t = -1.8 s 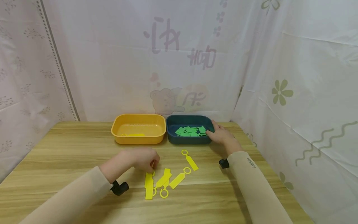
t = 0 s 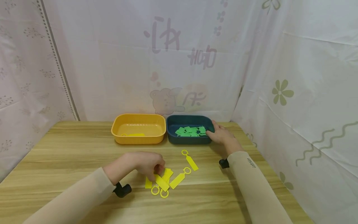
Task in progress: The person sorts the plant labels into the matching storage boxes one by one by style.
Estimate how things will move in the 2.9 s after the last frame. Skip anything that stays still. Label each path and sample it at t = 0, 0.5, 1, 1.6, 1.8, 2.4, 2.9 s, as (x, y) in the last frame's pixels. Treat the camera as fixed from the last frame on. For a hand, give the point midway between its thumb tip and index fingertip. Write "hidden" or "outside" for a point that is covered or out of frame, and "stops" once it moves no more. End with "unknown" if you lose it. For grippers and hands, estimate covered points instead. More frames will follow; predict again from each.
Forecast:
yellow plant label with ring: (160, 181) (161, 177) (161, 145) (143, 118) (139, 118) (133, 133) hidden
left hand: (162, 178) (162, 173) (161, 146) (144, 122) (140, 121) (140, 126) (159, 142)

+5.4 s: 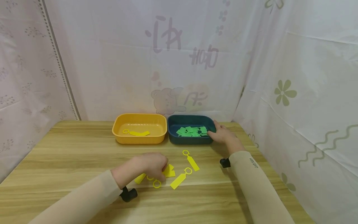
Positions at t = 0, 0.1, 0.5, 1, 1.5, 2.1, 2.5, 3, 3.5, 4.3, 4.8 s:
yellow plant label with ring: (166, 174) (166, 174) (165, 174) (166, 173) (166, 173) (167, 166) (162, 146) (145, 123) (135, 120) (125, 130) (133, 132)
left hand: (169, 176) (169, 176) (170, 176) (171, 175) (171, 176) (171, 168) (167, 149) (151, 125) (141, 123) (134, 126) (135, 126)

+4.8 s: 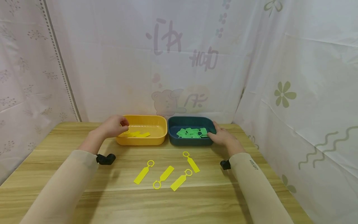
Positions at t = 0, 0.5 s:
left hand: (135, 128) (159, 139)

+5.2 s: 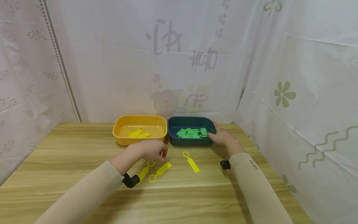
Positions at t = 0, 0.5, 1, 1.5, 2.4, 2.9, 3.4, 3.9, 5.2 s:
yellow plant label with ring: (162, 170) (162, 169) (164, 172) (164, 169) (165, 172) (166, 167) (163, 128) (145, 116) hidden
left hand: (171, 161) (167, 171) (168, 172) (168, 171) (170, 172) (170, 166) (167, 130) (150, 118) (176, 142)

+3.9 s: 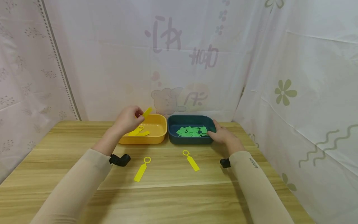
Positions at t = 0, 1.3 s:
left hand: (149, 117) (176, 141)

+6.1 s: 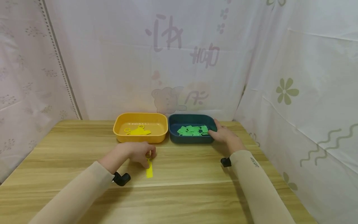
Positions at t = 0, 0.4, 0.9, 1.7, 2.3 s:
yellow plant label with ring: (149, 167) (159, 160) (158, 161) (160, 159) (159, 122)
left hand: (156, 163) (161, 160) (162, 161) (163, 159) (161, 124)

